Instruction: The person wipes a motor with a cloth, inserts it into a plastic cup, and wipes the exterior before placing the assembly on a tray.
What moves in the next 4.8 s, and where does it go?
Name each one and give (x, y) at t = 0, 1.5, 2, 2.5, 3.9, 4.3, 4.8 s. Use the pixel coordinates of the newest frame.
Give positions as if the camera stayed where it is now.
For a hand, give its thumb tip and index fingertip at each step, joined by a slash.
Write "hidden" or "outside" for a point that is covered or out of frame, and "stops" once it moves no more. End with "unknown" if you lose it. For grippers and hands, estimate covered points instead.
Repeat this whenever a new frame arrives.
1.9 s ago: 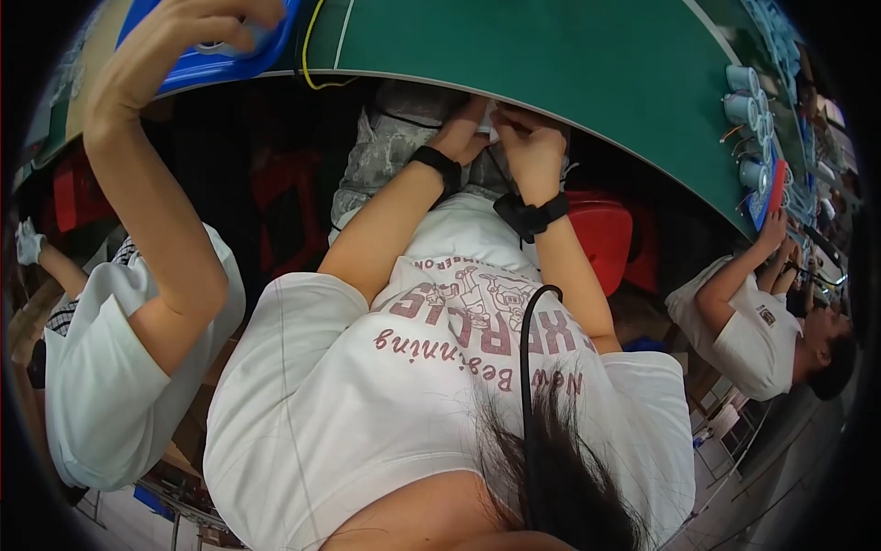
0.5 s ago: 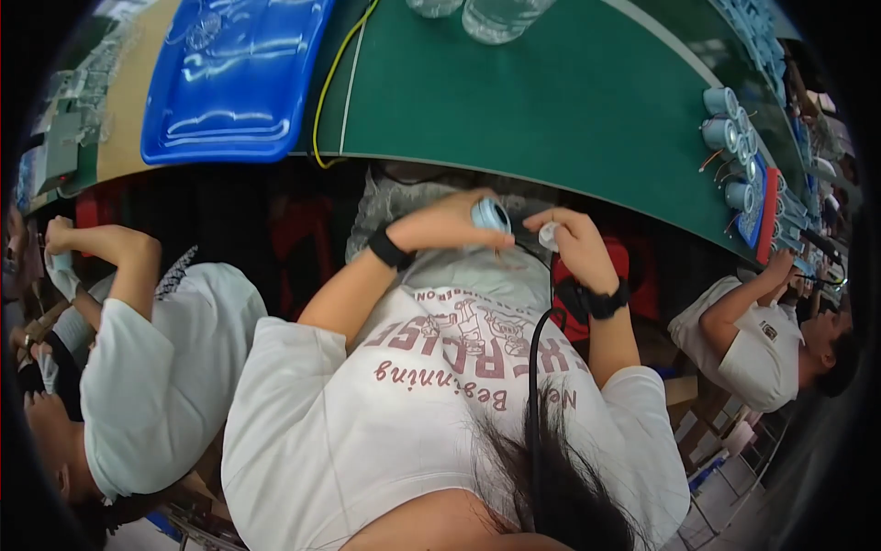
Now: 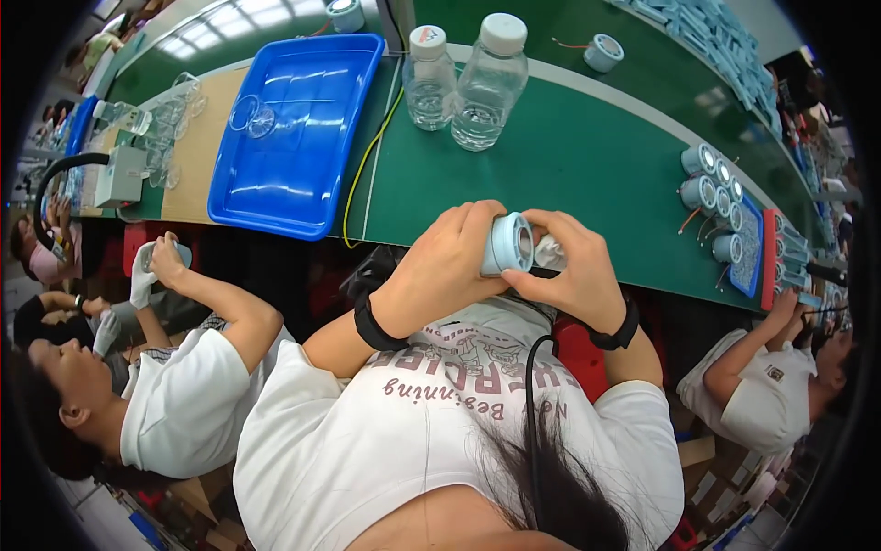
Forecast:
white wiping cloth: (549, 253) hidden hidden (673, 231) hidden hidden hidden
light blue motor housing with wires: (508, 244) (504, 160) stops
light blue motor housing with wires: (603, 54) (637, 88) (651, 222) (632, 215) (717, 233) stops
light blue motor housing with wires: (346, 14) (346, 14) (346, 14) (346, 14) (346, 14) (346, 14) (553, 17)
left hand: (504, 277)/(502, 219) (482, 220)/(495, 179) (607, 254)/(651, 182) (596, 257)/(618, 148) (572, 240)/(602, 195) (566, 252)/(597, 216) (505, 238)/(531, 203)
right hand: (510, 272)/(523, 219) (636, 109)/(643, 68) (631, 273)/(645, 178) (610, 253)/(653, 175) (705, 232)/(732, 233) (623, 92)/(626, 70) (556, 39)/(559, 8)

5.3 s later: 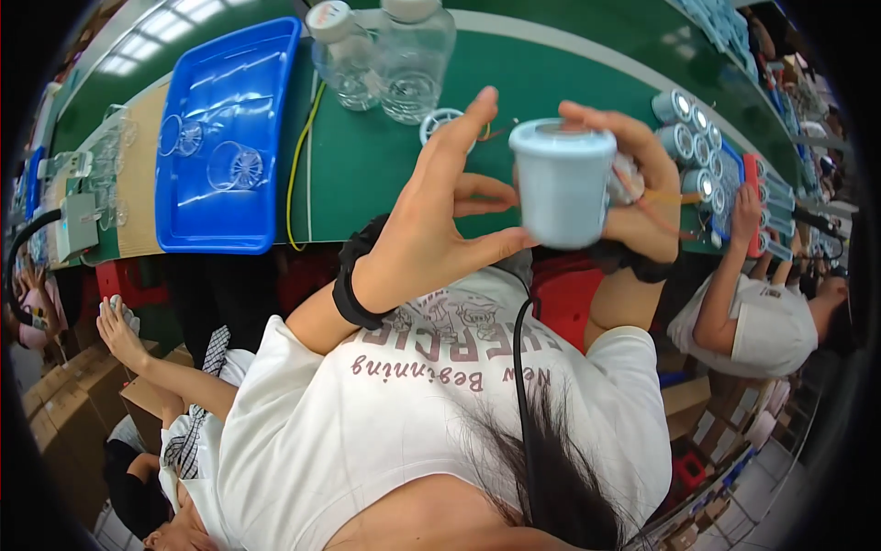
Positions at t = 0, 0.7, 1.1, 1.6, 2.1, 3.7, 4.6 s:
white wiping cloth: (624, 179) (620, 232) (626, 214) (551, 282) (503, 266) hidden hidden
light blue motor housing with wires: (562, 182) (585, 217) (547, 215) (496, 235) (437, 298) (437, 231) (443, 238)
clear plastic cup: (562, 193) (566, 222) (532, 216) (496, 224) (437, 288) hidden hidden
left hand: (515, 226)/(494, 112) (546, 261)/(565, 167) (527, 264)/(530, 163) (492, 257)/(480, 171) (435, 269)/(450, 236) (423, 198)/(436, 195) (435, 206)/(451, 206)
right hand: (562, 205)/(573, 106) (583, 259)/(635, 174) (610, 222)/(633, 196) (557, 284)/(538, 275) (504, 279)/(490, 265) (437, 230)/(454, 224) (460, 229)/(460, 220)

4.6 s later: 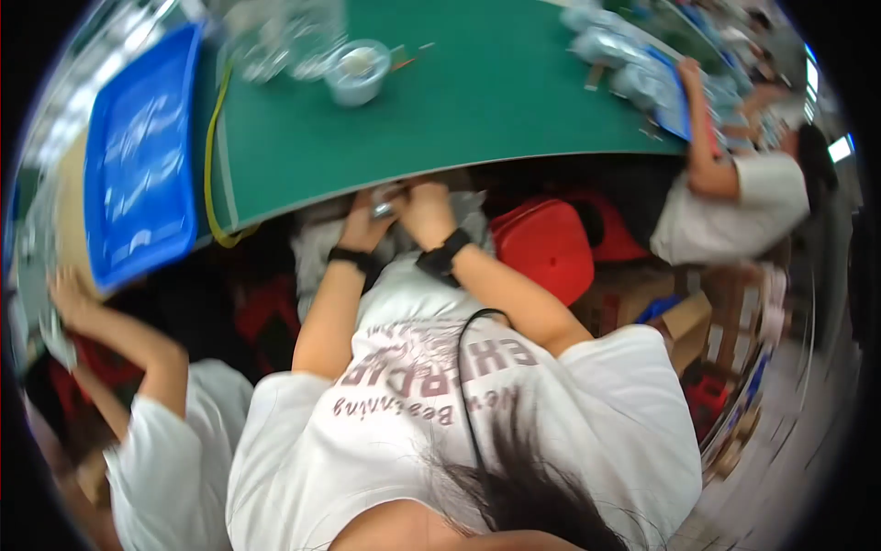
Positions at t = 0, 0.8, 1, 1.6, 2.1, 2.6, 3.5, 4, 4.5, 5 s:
white wiping cloth: hidden (397, 199) (401, 195) (406, 190) (429, 199) (428, 200) (403, 194) (404, 215) (407, 197) (411, 199)
light blue motor housing with wires: (384, 205) (391, 204) (392, 206) (398, 205) (408, 216) (418, 209) (395, 206) (403, 219) (403, 209) (402, 206)
left hand: (369, 180)/(386, 177) (378, 174)/(395, 170) (380, 174)/(397, 172) (388, 174)/(396, 177) (388, 185)/(407, 185) (401, 182)/(424, 182) (387, 174)/(403, 176) (398, 187)/(409, 186) (394, 181)/(406, 183) (382, 178)/(405, 177)
right hand: (400, 194)/(398, 185) (400, 202)/(409, 193) (394, 203)/(402, 199) (397, 199)/(394, 187) (431, 208)/(429, 190) (434, 208)/(435, 194) (397, 198)/(396, 197) (406, 201)/(401, 193) (403, 197)/(398, 189) (411, 202)/(414, 190)

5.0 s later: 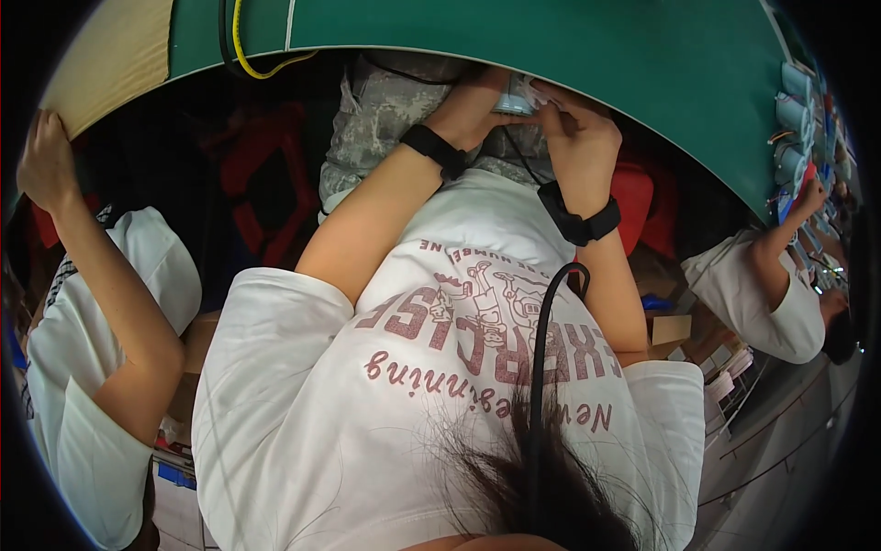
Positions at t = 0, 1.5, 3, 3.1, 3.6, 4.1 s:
white wiping cloth: (537, 96) (527, 95) (536, 99) (541, 97) (537, 81) (539, 125)
light blue motor housing with wires: (516, 96) (506, 105) (497, 112) (504, 108) (503, 100) (510, 113)
clear plastic cup: (515, 99) hidden hidden hidden hidden (499, 115)
left hand: (515, 50)/(533, 61) (531, 63)/(535, 63) (534, 64)/(549, 69) (536, 63)/(548, 69) (529, 72)/(542, 79) (505, 73)/(520, 82)
right hand: (537, 101)/(546, 89) (523, 95)/(512, 88) (528, 98)/(510, 97) (528, 98)/(511, 98) (525, 90)/(514, 81) (533, 141)/(527, 128)

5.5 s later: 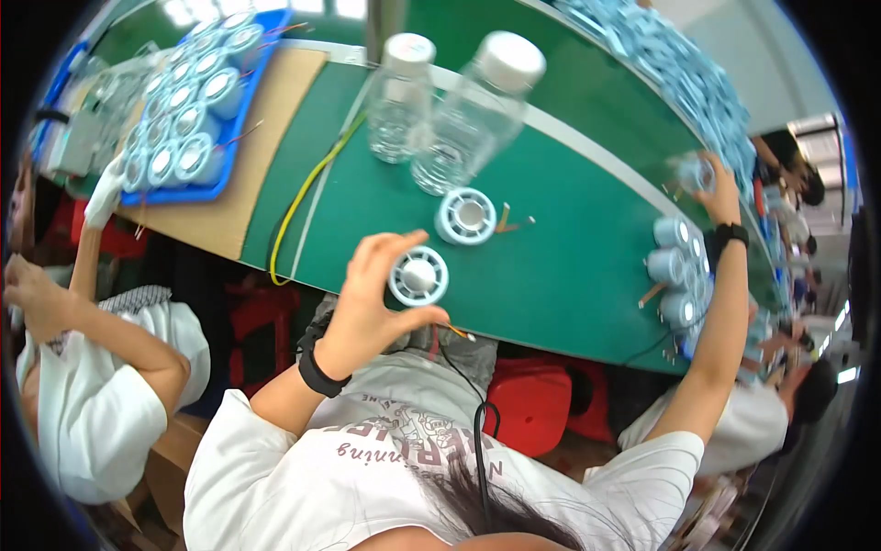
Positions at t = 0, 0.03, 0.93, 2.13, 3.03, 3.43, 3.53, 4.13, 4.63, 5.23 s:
white wiping cloth: hidden hidden (573, 457) hidden (648, 439) (564, 412) (546, 405) (462, 371) hidden hidden
light blue motor housing with wires: (417, 275) (419, 276) (385, 346) (413, 262) (409, 258) (419, 349) (434, 372) (425, 309) (415, 296) (419, 288)
light blue motor housing with wires: (692, 174) (693, 175) (509, 417) (664, 294) (615, 399) (680, 300) (668, 287) stops
clear plastic cup: hidden hidden hidden hidden hidden (404, 345) (420, 368) (423, 308) hidden hidden
left hand: (441, 321)/(422, 240) (440, 321)/(421, 239) (463, 472)/(490, 369) (423, 279)/(411, 201) (413, 282)/(410, 204) (414, 357)/(436, 293) (425, 379)/(449, 333) (421, 278)/(439, 289) (417, 271)/(434, 273) (419, 255)/(433, 259)
right hand: (699, 197)/(702, 157) (696, 198)/(701, 157) (516, 464)/(535, 386) (657, 305)/(680, 282) (638, 407)/(658, 396) (667, 315)/(690, 281) (659, 304)/(682, 272) (478, 379)/(469, 357) (431, 304)/(429, 296) (432, 291)/(436, 278)

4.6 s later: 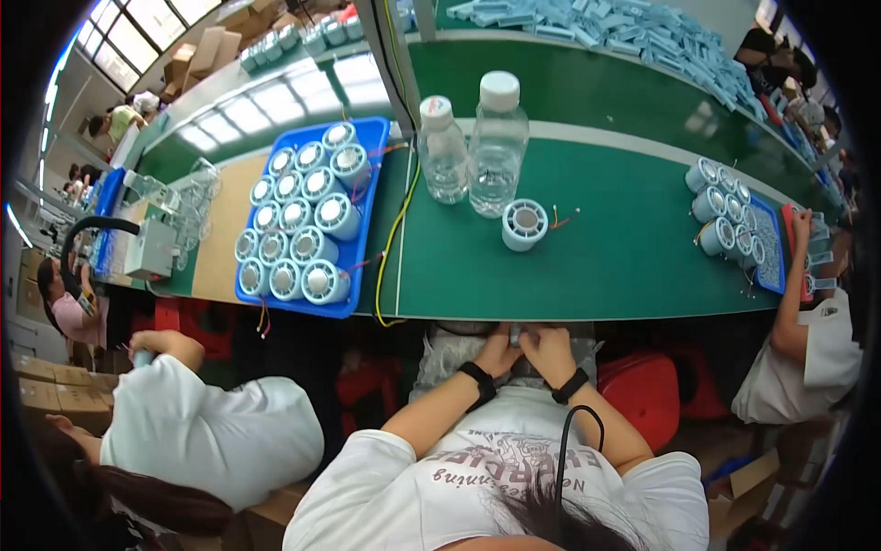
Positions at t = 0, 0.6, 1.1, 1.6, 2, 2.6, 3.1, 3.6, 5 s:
white wiping cloth: hidden hidden hidden hidden hidden (546, 329) (599, 361) (575, 354) (604, 338)
light blue motor housing with wires: (515, 335) (516, 329) (522, 337) (523, 336) (522, 337) (521, 341) (531, 368) (546, 361) (570, 308)
clear plastic cup: hidden hidden hidden hidden hidden (522, 342) (527, 375) (536, 361) (423, 250)
left hand: (510, 314)/(525, 312) (508, 302)/(521, 302) (517, 309)/(530, 310) (519, 311)/(532, 313) (528, 304)/(539, 304) (524, 307)/(546, 312) (549, 366)/(543, 353) (547, 380)/(541, 331) (523, 339)/(476, 283)
right hand: (530, 336)/(527, 329) (528, 326)/(528, 314) (530, 336)/(531, 326) (526, 330)/(536, 320) (533, 326)/(532, 320) (555, 333)/(550, 333) (612, 340)/(609, 345) (546, 384)/(554, 330) (546, 346)/(599, 286)

